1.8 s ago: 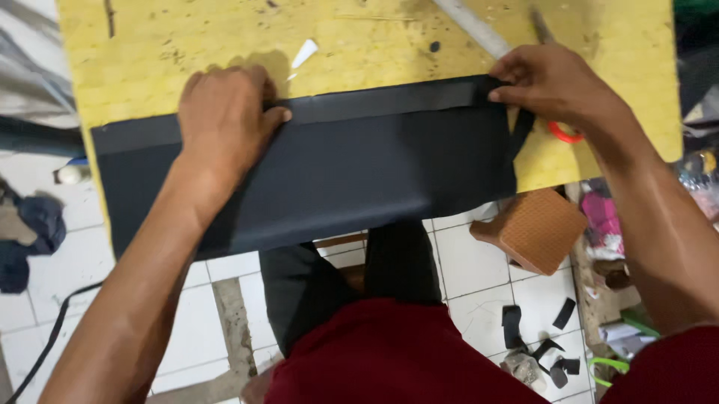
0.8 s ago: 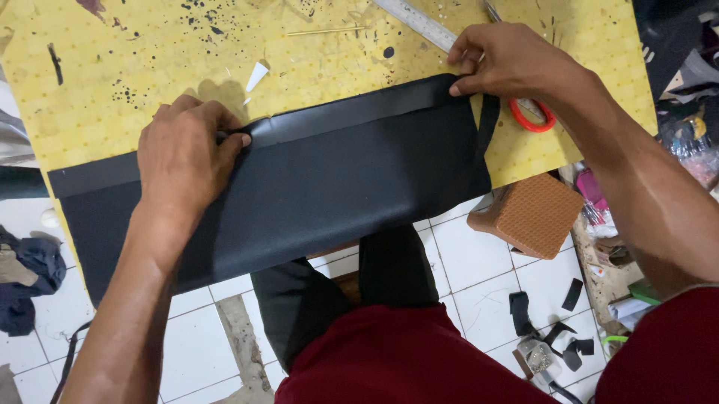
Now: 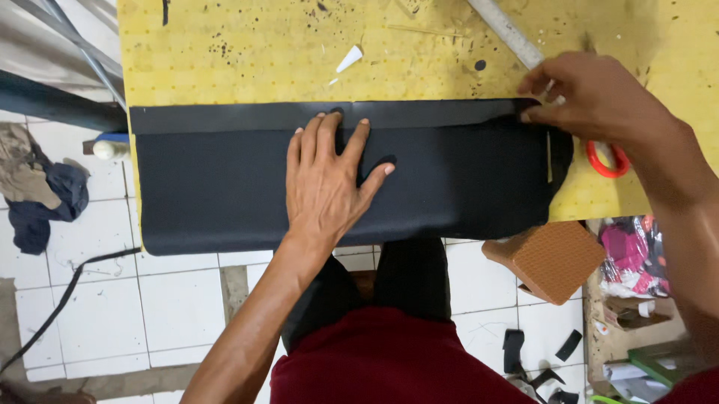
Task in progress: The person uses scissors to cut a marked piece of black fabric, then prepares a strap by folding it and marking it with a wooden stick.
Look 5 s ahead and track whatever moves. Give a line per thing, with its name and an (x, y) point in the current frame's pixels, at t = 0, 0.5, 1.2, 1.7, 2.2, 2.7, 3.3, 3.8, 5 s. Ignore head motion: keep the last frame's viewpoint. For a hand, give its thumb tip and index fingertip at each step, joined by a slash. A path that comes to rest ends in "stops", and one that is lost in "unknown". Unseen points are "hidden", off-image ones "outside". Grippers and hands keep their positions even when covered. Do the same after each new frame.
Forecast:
black leather strap: (393, 113) (383, 111) (374, 114) (386, 115) (395, 115) (405, 115) (416, 113) (402, 111) (443, 111)
thin wooden stick: (427, 31) (422, 28) (507, 128) (506, 167) (597, 103) (558, 115) (561, 105) (562, 106) (620, 76)
left hand: (390, 163)/(363, 123) (386, 158)/(362, 121) (384, 164)/(355, 121) (387, 163)/(358, 129) (388, 166)/(371, 116) (393, 161)/(385, 116) (400, 159)/(389, 115) (400, 151)/(386, 113) (409, 154)/(397, 115)
right hand: (524, 114)/(525, 86) (444, 29)/(453, 18) (505, 150)/(488, 140) (486, 191)/(505, 180) (583, 125)/(592, 120) (563, 122)/(547, 118) (545, 124)/(549, 114) (547, 108)/(551, 86) (579, 110)/(592, 77)

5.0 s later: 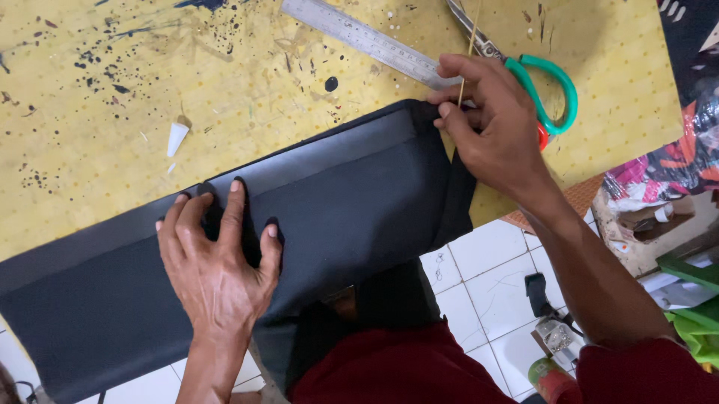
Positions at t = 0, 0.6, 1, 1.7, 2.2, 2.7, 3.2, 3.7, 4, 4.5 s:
black leather strap: (281, 169) (291, 164) (286, 166) (285, 166) (282, 165) (281, 165) (273, 171) (253, 182) (258, 182) (267, 175)
thin wooden stick: (469, 56) (463, 70) (479, 81) (474, 95) (482, 87) (507, 72) (474, 116) (444, 174) (445, 144) (440, 88)
left hand: (270, 223)/(238, 187) (272, 220)/(239, 184) (272, 222)/(240, 185) (272, 221)/(239, 184) (270, 219)/(237, 184) (270, 218)/(238, 183) (265, 223)/(232, 188) (255, 229)/(222, 191) (252, 231)/(222, 194) (261, 229)/(230, 193)
right hand: (445, 104)/(441, 65) (462, 103)/(437, 77) (472, 83)/(455, 66) (478, 86)/(454, 96) (477, 81)/(453, 82) (502, 68)/(546, 21) (465, 124)/(446, 106) (429, 172)/(407, 156) (436, 134)/(426, 135) (417, 128)/(421, 96)

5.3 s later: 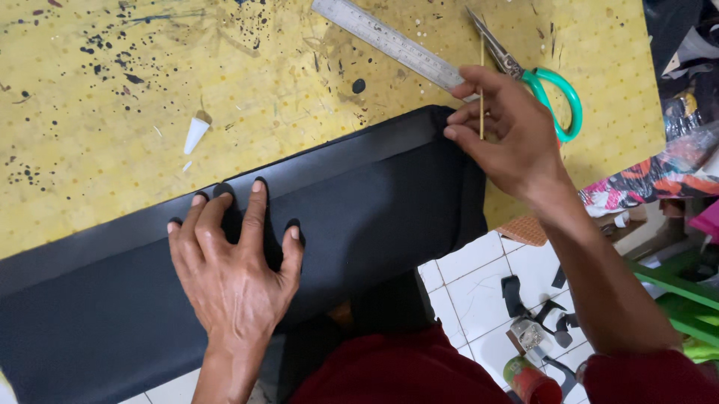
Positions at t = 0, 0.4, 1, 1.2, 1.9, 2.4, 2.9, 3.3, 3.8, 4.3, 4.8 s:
black leather strap: (298, 172) (299, 173) (298, 171) (299, 171) (298, 171) (299, 172) (285, 176) (283, 177) (245, 189) (204, 222) (222, 209)
thin wooden stick: (482, 88) (505, 95) (503, 105) (502, 106) (497, 107) (499, 108) (468, 141) (433, 155) (276, 181) (279, 193) (291, 208)
left hand: (292, 225)/(259, 187) (294, 224)/(262, 186) (295, 223)/(261, 185) (295, 223)/(261, 185) (293, 223)/(261, 185) (293, 224)/(261, 186) (288, 230)/(252, 190) (294, 230)/(252, 187) (278, 237)/(217, 197) outside outside
right hand: (451, 127)/(463, 72) (506, 91)/(476, 87) (500, 95)/(471, 107) (497, 96)/(471, 107) (488, 96)/(463, 111) (489, 96)/(464, 113) (430, 134)/(438, 119) (405, 133)/(392, 126) (274, 191)/(255, 183) (268, 188)/(252, 194) (281, 207)/(262, 205)

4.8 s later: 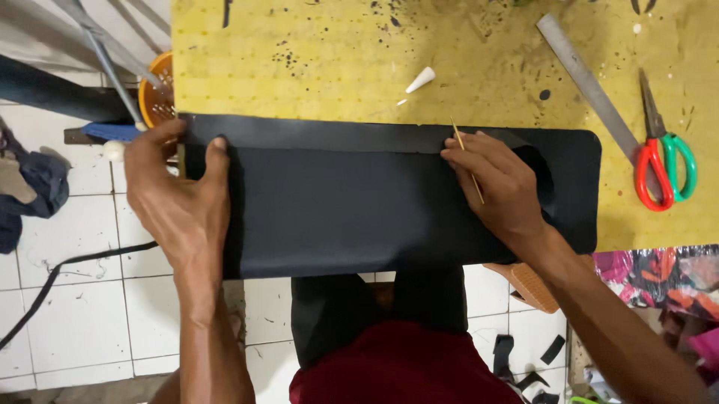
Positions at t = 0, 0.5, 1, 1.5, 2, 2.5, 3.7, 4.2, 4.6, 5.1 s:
black leather strap: (436, 139) (447, 135) (446, 134) (430, 135) (425, 135) (438, 138) (436, 138) (437, 137) (332, 138) (217, 124)
thin wooden stick: (469, 164) (479, 162) (476, 160) (475, 158) (474, 157) (468, 145) (474, 156) (480, 151) (344, 107) (229, 87)
left hand: (213, 141)/(179, 122) (207, 137)/(183, 124) (185, 136)/(180, 131) (175, 139)/(172, 136) (179, 134)/(173, 132) (267, 159)/(242, 138) (361, 194)/(310, 146) (337, 191)/(264, 141) (338, 191)/(264, 138) (336, 192)/(269, 141)
right hand: (454, 162)/(446, 153) (463, 156)/(455, 154) (461, 155)/(454, 154) (462, 151)/(454, 153) (461, 148)/(453, 151) (459, 149)/(452, 151) (459, 150)/(452, 151) (462, 142)/(457, 139) (323, 97)/(310, 83) (216, 86)/(224, 112)

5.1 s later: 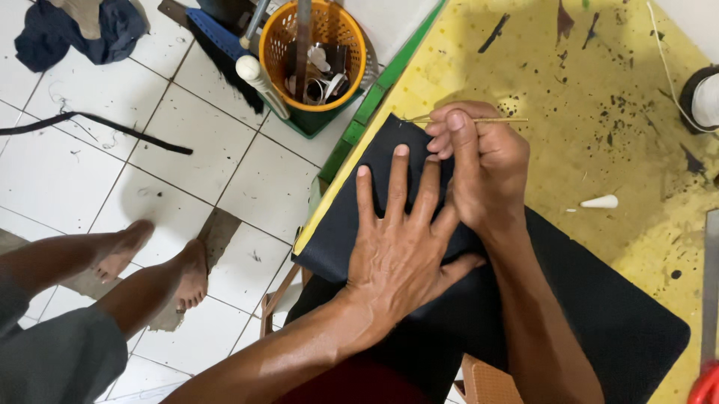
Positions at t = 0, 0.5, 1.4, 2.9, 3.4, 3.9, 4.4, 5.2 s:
black leather strap: (411, 135) (411, 137) (411, 140) (412, 139) (424, 146) (531, 240) (555, 286) (579, 270)
thin wooden stick: (466, 120) (466, 125) (465, 126) (475, 123) (493, 112) (516, 117) (535, 122) (535, 122)
left hand: (479, 263)/(457, 184) (479, 262)/(459, 180) (478, 260)/(457, 185) (481, 260)/(457, 182) (479, 261)/(458, 183) (493, 258)/(463, 183) (476, 229)/(471, 194) (450, 190)/(439, 177)
right hand: (459, 114)/(435, 133) (456, 115)/(432, 133) (454, 117)/(429, 136) (465, 115)/(437, 127) (488, 111)/(468, 92) (609, 120)/(598, 92) (584, 353)/(602, 329) (619, 291)/(633, 278)

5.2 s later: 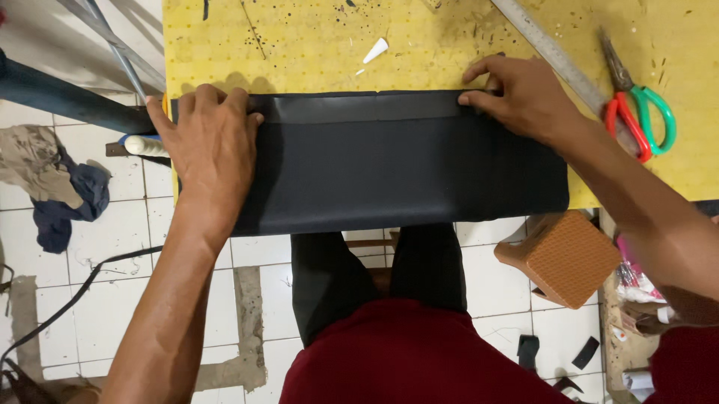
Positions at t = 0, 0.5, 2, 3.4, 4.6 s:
black fabric panel: (371, 166) (371, 166) (364, 221) (364, 341) (339, 327)
black leather strap: (404, 105) (408, 102) (484, 213) (449, 285) (441, 287)
left hand: (255, 116)/(239, 113) (330, 98)/(326, 71) (349, 186)/(350, 165) outside/(253, 401) (232, 359)/(231, 343)
right hand: (464, 99)/(468, 81) (459, 95)/(463, 90) (580, 271)/(569, 153) (559, 227)/(555, 226) (560, 286)/(531, 241)

